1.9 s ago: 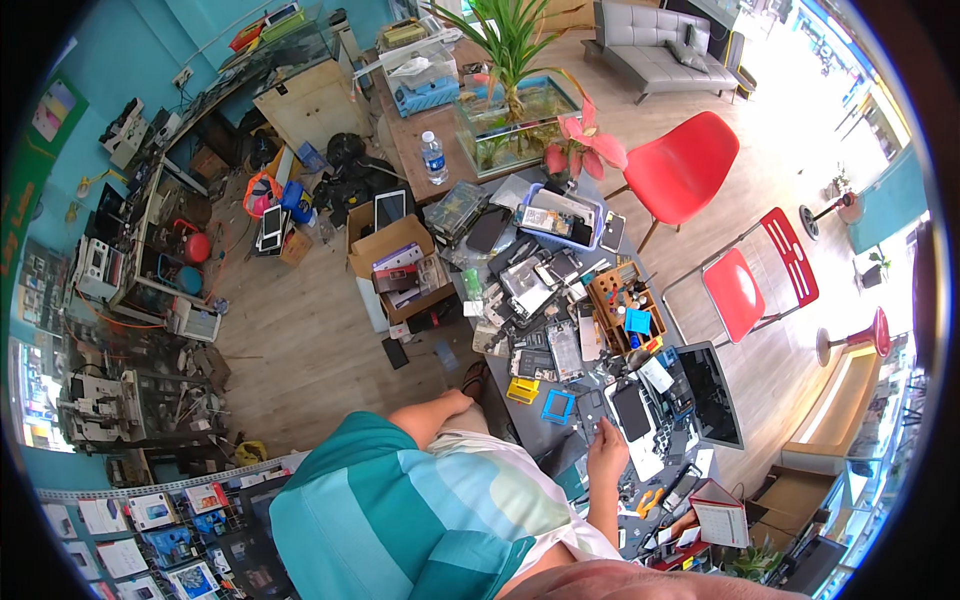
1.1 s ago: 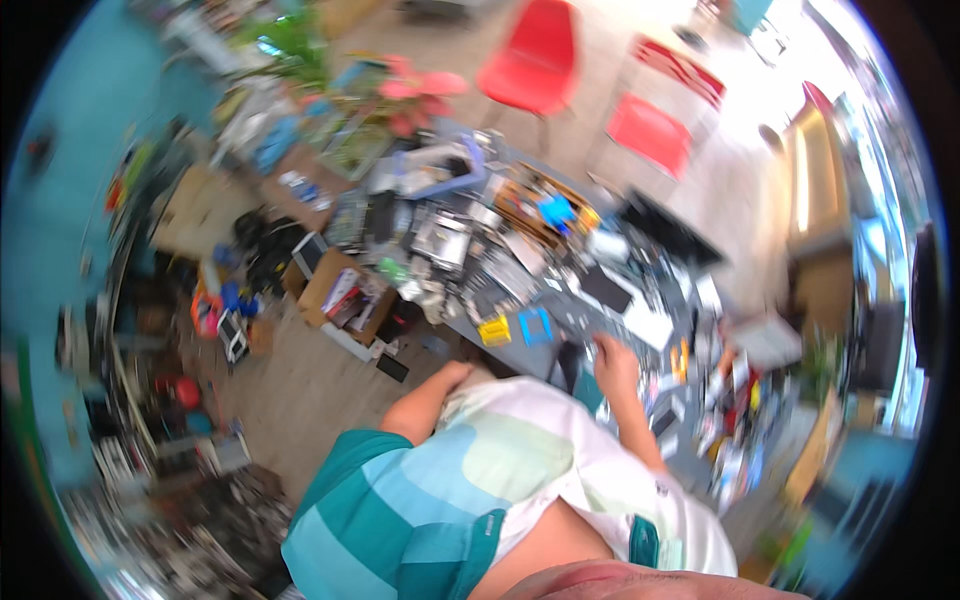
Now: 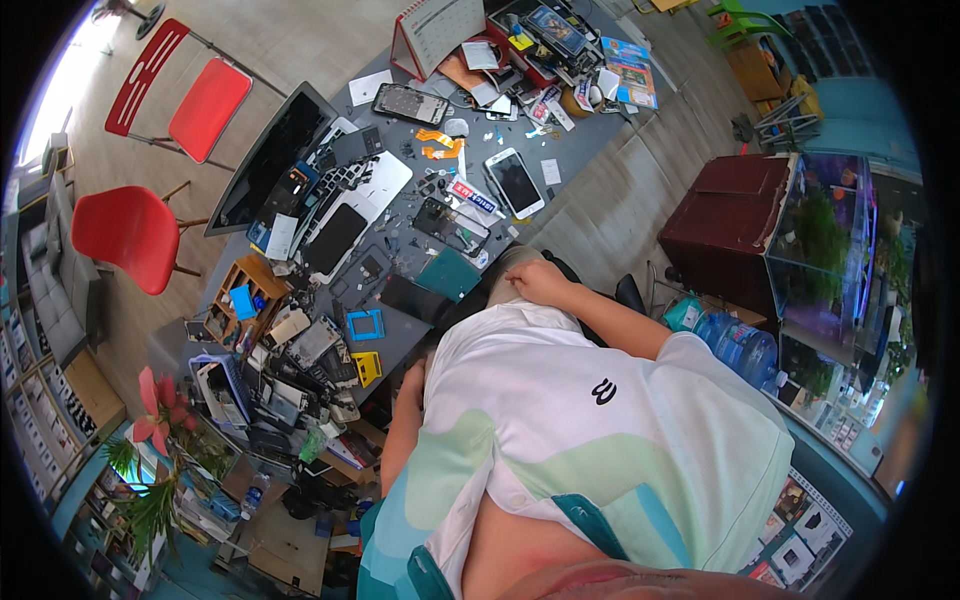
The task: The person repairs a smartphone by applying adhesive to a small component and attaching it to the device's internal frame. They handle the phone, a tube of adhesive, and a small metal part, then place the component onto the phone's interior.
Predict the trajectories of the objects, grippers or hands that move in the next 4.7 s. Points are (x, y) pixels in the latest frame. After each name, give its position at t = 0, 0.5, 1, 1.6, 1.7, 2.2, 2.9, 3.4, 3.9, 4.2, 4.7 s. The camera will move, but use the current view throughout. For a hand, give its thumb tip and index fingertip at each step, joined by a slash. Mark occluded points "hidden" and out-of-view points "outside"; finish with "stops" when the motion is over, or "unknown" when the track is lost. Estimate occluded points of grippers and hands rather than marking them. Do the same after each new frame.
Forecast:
left hand: (422, 357)/(434, 362) (441, 358)/(438, 367) (422, 357)/(401, 361) (416, 360)/(389, 367) (416, 351)/(386, 357) (444, 343)/(427, 340) (424, 300)/(400, 298) (426, 283)/(391, 275) (422, 290)/(385, 279) (420, 300)/(383, 287) (414, 312)/(377, 291)
right hand: (515, 284)/(508, 280) (516, 307)/(510, 288) (526, 296)/(518, 283) (524, 293)/(504, 283) (520, 288)/(503, 280) (516, 290)/(508, 291) (473, 261)/(470, 260) stops

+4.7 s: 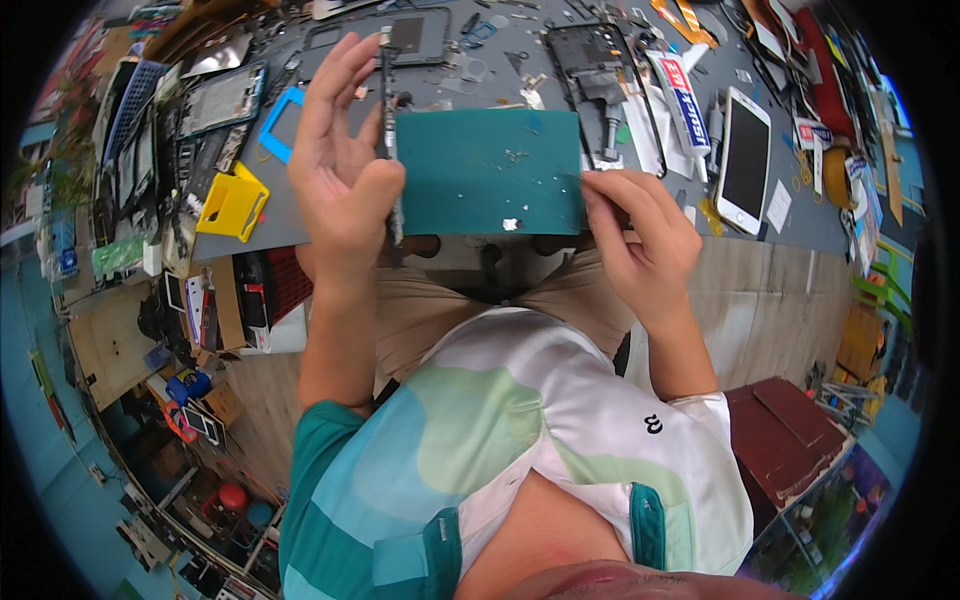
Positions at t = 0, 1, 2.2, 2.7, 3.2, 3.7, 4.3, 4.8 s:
black smartphone with open back: (390, 138) (418, 183) (422, 170) (439, 166) (450, 162) (431, 177) (426, 168) (424, 165)
adhesive tube: (681, 100) (681, 100) (703, 89) (651, 54) (579, 70) (725, 158) (661, 196) (655, 195)
white adhesive cap with pin: (702, 169) (702, 169) hidden (529, 131) (471, 134) (454, 136) (442, 146) (444, 153)
small pointed pick: (574, 177) (587, 167) hidden hidden hidden hidden (588, 161) (588, 161)
left hand: (390, 160)/(367, 44) (408, 183)/(412, 59) (410, 183)/(442, 118) (469, 171)/(461, 130) (479, 160)/(471, 130) (454, 156)/(455, 138) (432, 154)/(445, 147) (434, 158)/(443, 150)
right hand: (593, 192)/(592, 174) (604, 193)/(601, 170) (706, 120)/(730, 89) (619, 94)/(594, 25) (506, 106)/(542, 46) (690, 162)/(704, 112) (603, 207)/(639, 170) (601, 207)/(633, 176)

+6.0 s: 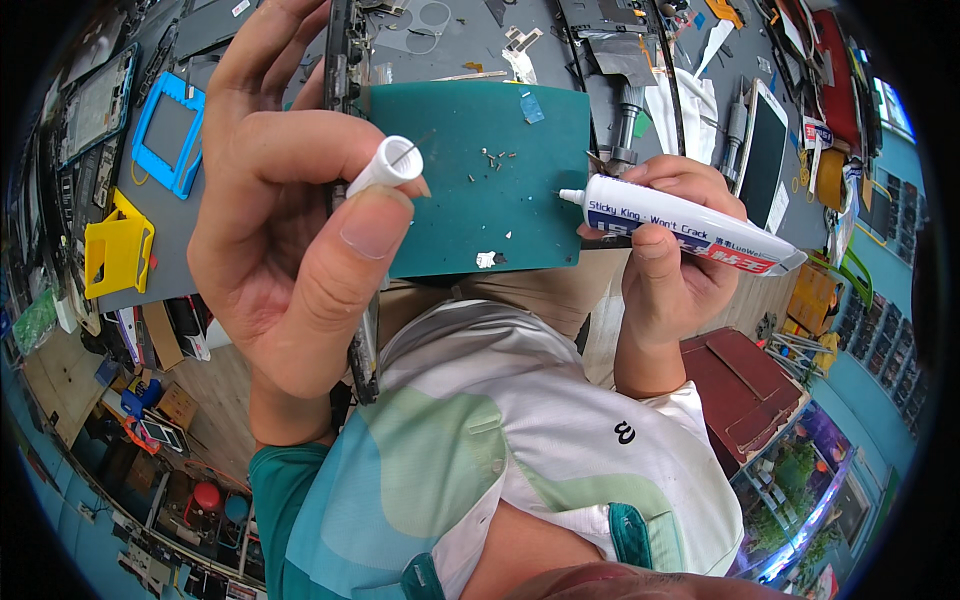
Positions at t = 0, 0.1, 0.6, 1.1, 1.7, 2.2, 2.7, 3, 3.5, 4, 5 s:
black smartphone with open back: (353, 187) (352, 188) (350, 190) (357, 189) (361, 187) (363, 186) (364, 187) (365, 187) (365, 189) (373, 185) (374, 186)
adhesive tube: (686, 225) (685, 225) (689, 226) (750, 175) (655, 60) (648, 68) (648, 67) (648, 67) (653, 69) (740, 73) (707, 42)
white adhesive cap with pin: (389, 167) (388, 167) (388, 163) (427, 143) (436, 130) (445, 129) (450, 129) (449, 128) (448, 128) (452, 125) (461, 121)
left hand: (390, 214)/(391, 173) (390, 213)/(391, 173) (394, 216)/(392, 169) (407, 192)/(402, 153) (426, 185)/(410, 141) stops
right hand: (614, 230)/(652, 185) (615, 229)/(651, 186) (616, 228)/(661, 183) (756, 201)/(700, 111) (643, 51)/(565, 26) (644, 51)/(556, 34) (640, 53)/(563, 30) (642, 53)/(561, 34) (645, 58)/(561, 36) (653, 71)/(617, 5) (662, 34)/(615, 7)

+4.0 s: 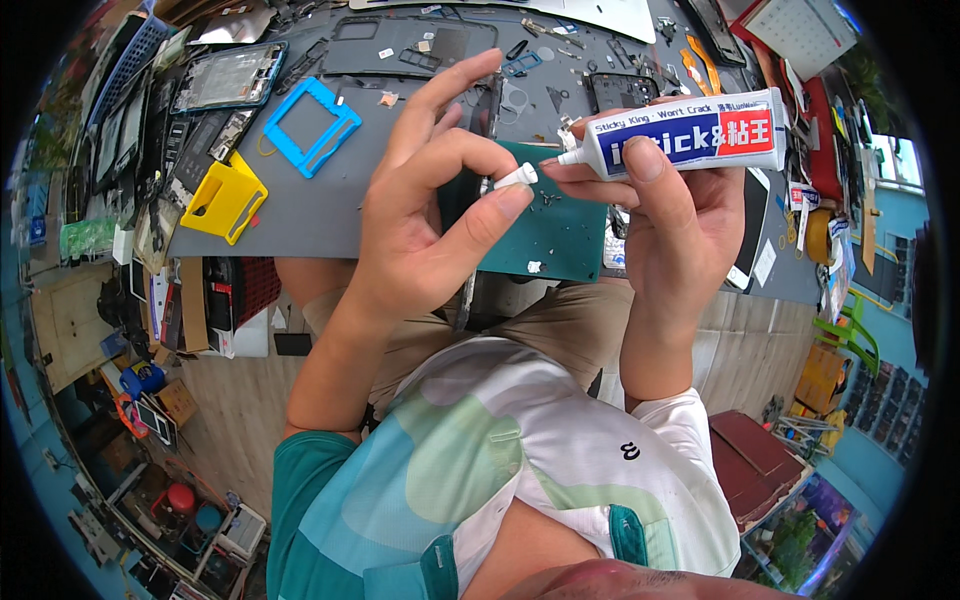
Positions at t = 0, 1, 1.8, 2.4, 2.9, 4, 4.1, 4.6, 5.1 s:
adhesive tube: (678, 135) (663, 122) (680, 113) (655, 108) (670, 112) (708, 120) (701, 130) stops
white adhesive cap with pin: (516, 178) (523, 176) (525, 176) (527, 176) (529, 176) hidden hidden (702, 188) (702, 188)
small pointed pick: hidden hidden hidden hidden hidden hidden hidden (614, 207) (596, 235)
right hand: (638, 141)/(625, 105) (643, 121)/(625, 106) (637, 128)/(622, 94) (645, 117)/(612, 97) (629, 129)/(617, 92) (702, 146)/(734, 144) (658, 195)/(682, 178) (623, 224)/(627, 210) (611, 255)/(612, 231)

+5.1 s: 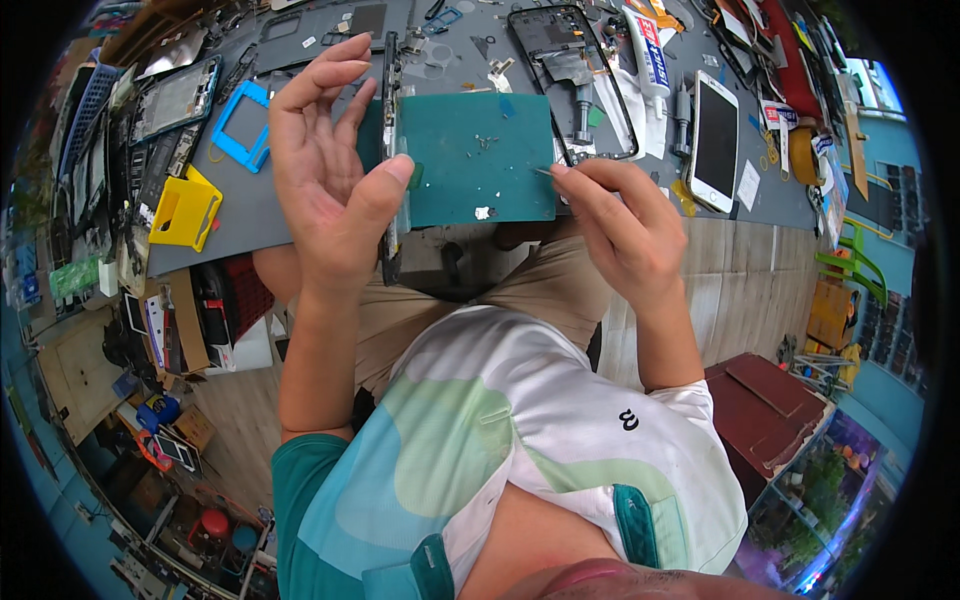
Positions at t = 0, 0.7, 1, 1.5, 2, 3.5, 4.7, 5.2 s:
small pointed pick: (545, 171) (540, 167) (543, 168) (522, 122) (544, 164) (534, 162) hidden (534, 162)
left hand: (400, 162)/(340, 56) (398, 163)/(346, 55) (400, 162)/(348, 55) (409, 165)/(364, 57) (406, 170)/(357, 64) (402, 168)/(360, 66) stops
right hand: (573, 193)/(563, 166) (569, 193)/(557, 163) (572, 190)/(559, 162) (554, 131)/(549, 114) (570, 180)/(561, 161) (560, 182)/(548, 156) unknown

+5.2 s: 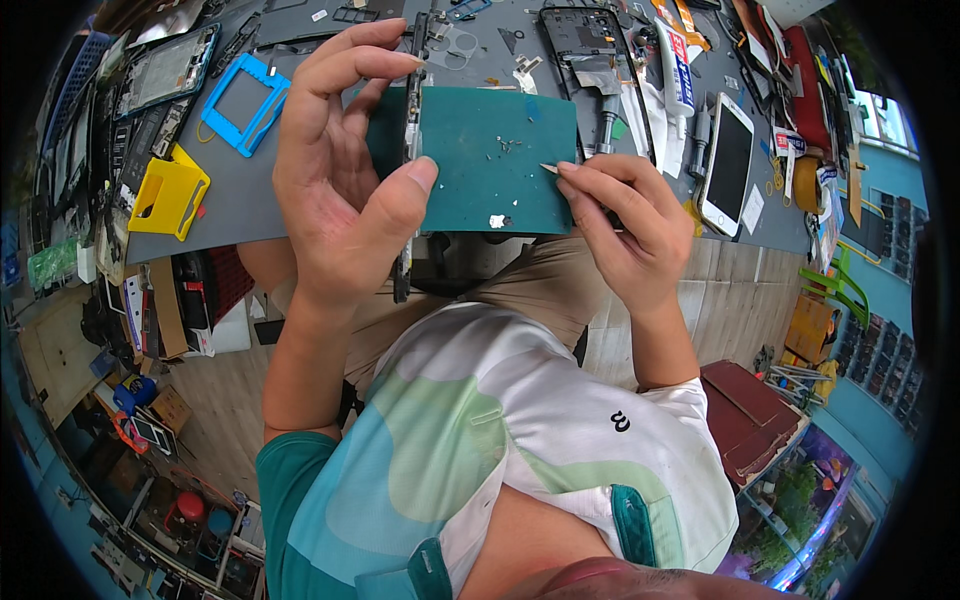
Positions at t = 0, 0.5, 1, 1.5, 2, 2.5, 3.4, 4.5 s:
black smartphone with open back: (413, 150) (411, 149) (420, 125) (420, 124) (420, 121) (417, 121) (397, 159) (419, 141)
small pointed pick: (550, 168) (553, 164) (538, 168) (537, 171) (537, 169) (544, 165) (577, 138) (577, 135)
left hand: (420, 168)/(388, 49) (416, 168)/(383, 49) (420, 186)/(375, 40) (422, 178)/(359, 44) (422, 185)/(365, 43) (421, 193)/(371, 47) (391, 168)/(361, 62) (442, 159)/(426, 66)
right hand: (574, 193)/(568, 167) (578, 192)/(571, 162) (565, 202)/(556, 160) (563, 209)/(554, 161) (562, 208)/(553, 159) (564, 200)/(561, 154) (586, 182)/(601, 146) (600, 156)/(590, 131)

